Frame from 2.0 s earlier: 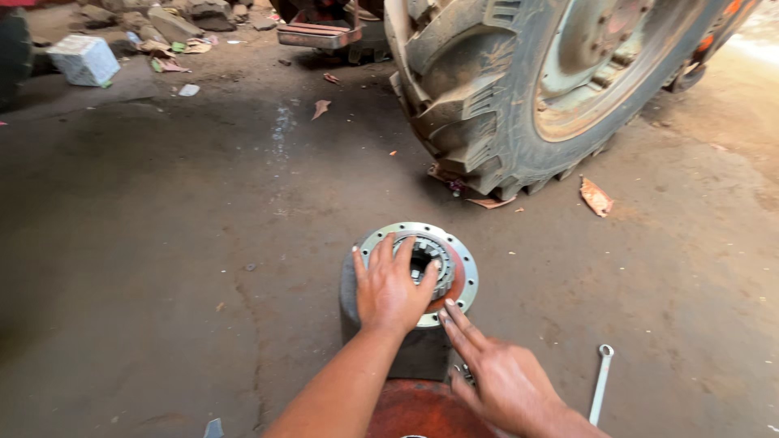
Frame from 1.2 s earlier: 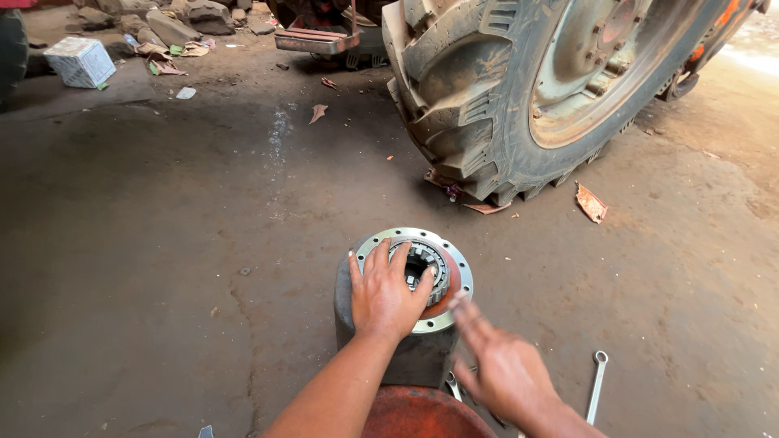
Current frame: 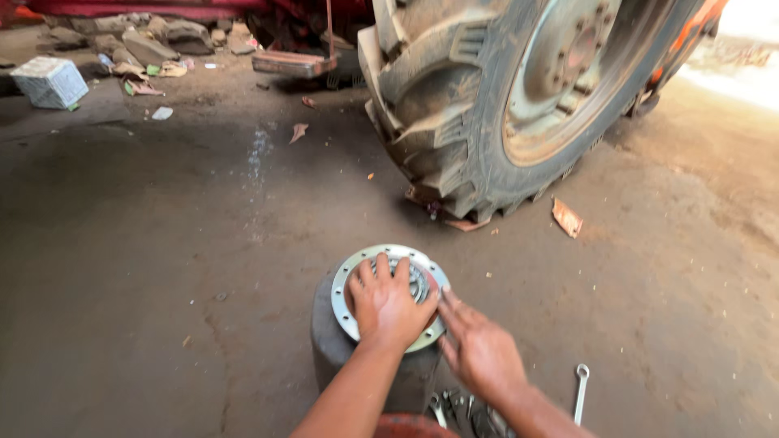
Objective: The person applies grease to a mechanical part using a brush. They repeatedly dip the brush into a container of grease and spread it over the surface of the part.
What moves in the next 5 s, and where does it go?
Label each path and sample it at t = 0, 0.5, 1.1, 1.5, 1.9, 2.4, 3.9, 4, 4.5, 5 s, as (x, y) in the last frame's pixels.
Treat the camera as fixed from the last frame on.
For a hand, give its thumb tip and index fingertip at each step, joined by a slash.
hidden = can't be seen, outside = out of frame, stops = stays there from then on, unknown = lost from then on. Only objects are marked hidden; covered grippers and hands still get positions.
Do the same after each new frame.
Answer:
round metal flanged hub with bearing: (391, 298) (380, 313) (385, 310) (387, 308) (386, 310) (385, 311) (382, 316) (387, 312) stops
left hand: (437, 289)/(404, 257) (412, 335)/(413, 286) (427, 312)/(400, 272) (429, 313)/(401, 270) (431, 312)/(403, 272) (429, 312)/(404, 274) (424, 311)/(400, 278) (425, 309)/(402, 277) stops
right hand: (444, 338)/(445, 297) (395, 401)/(414, 337) (433, 349)/(444, 288) (439, 362)/(444, 290) (443, 372)/(443, 298) (440, 367)/(448, 297) (423, 430)/(432, 336) (419, 403)/(433, 315) (418, 408)/(436, 319) (418, 415)/(434, 333)

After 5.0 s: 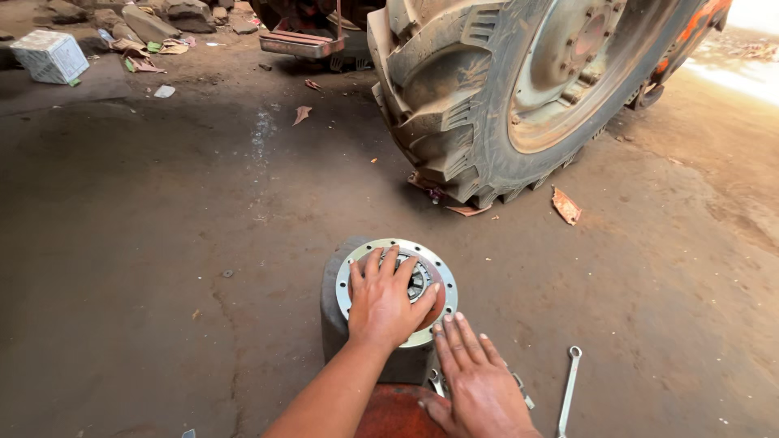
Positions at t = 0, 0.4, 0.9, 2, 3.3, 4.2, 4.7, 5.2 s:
left hand: (436, 286)/(413, 257) (437, 288)/(414, 257) (435, 287)/(413, 257) (437, 292)/(416, 260) (439, 306)/(417, 261) (409, 304)/(400, 254) (427, 278)/(403, 244) (423, 275)/(401, 244)
right hand: (426, 389)/(442, 313) (422, 396)/(441, 315) (444, 356)/(451, 281) (448, 312)/(436, 251) (446, 308)/(435, 263) (405, 346)/(437, 289) (441, 327)/(463, 270) (492, 283)/(492, 303)

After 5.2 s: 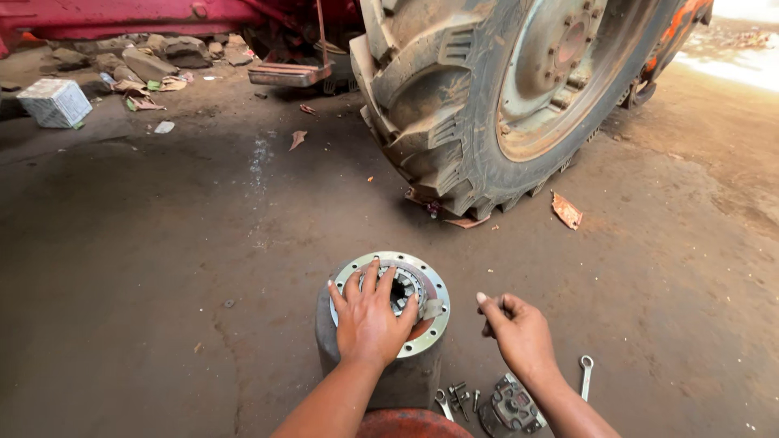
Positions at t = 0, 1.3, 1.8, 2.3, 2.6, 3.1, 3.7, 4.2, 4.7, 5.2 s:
small piece of sandpaper: (428, 310) (451, 294) hidden hidden hidden hidden hidden hidden hidden hidden
right hand: (485, 301)/(488, 321) (445, 299)/(455, 289) (454, 374)/(442, 308) (442, 352)/(445, 287) (453, 372)/(449, 299) (458, 384)/(453, 309) (446, 353)/(445, 283) (445, 352)/(445, 283) (438, 341)/(445, 283) (438, 342)/(444, 281)

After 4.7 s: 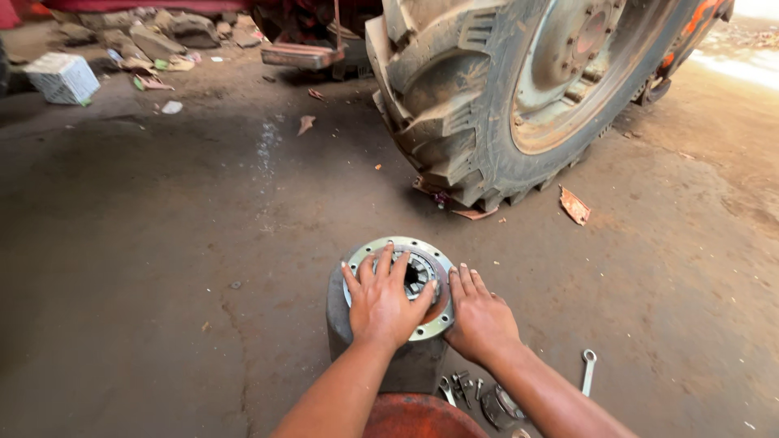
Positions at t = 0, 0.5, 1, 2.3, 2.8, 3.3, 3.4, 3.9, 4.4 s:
right hand: (447, 325)/(456, 268) (447, 326)/(456, 266) (453, 332)/(454, 270) (461, 372)/(462, 294) (459, 368)/(460, 292) (458, 363)/(455, 287) (452, 332)/(454, 266) stops

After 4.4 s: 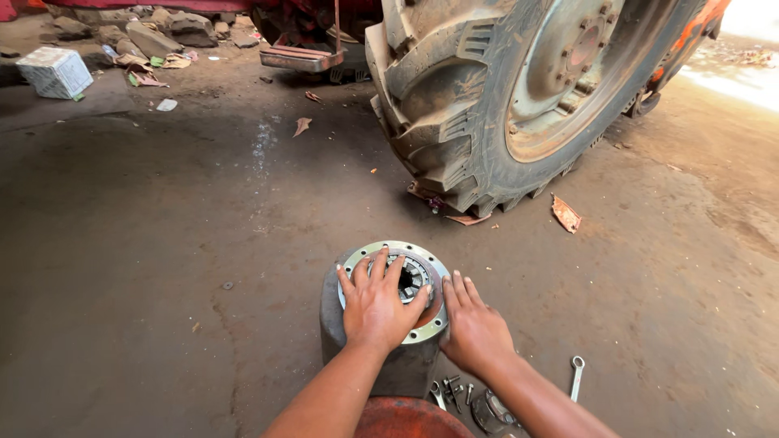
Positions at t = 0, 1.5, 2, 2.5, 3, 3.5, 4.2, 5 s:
right hand: (450, 334)/(451, 274) (457, 331)/(453, 273) (450, 321)/(456, 269) (449, 332)/(453, 272) (446, 334)/(448, 269) (438, 342)/(451, 275) (421, 396)/(447, 312) (415, 358)/(455, 286)

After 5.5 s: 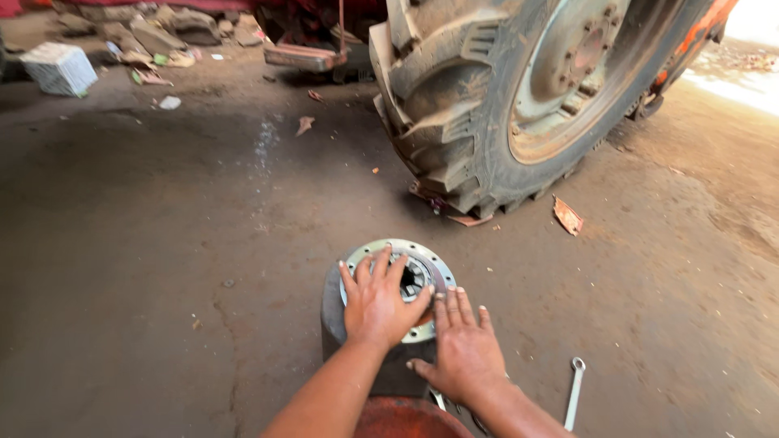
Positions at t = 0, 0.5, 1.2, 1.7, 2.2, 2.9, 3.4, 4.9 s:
small piece of sandpaper: hidden (438, 309) (384, 330) (431, 307) (447, 306) hidden hidden (446, 308)
right hand: (414, 370)/(442, 297) (443, 328)/(437, 314) (391, 350)/(380, 335) (435, 320)/(431, 306) (442, 346)/(443, 302) (441, 338)/(447, 282) (439, 370)/(446, 300) (432, 377)/(435, 319)

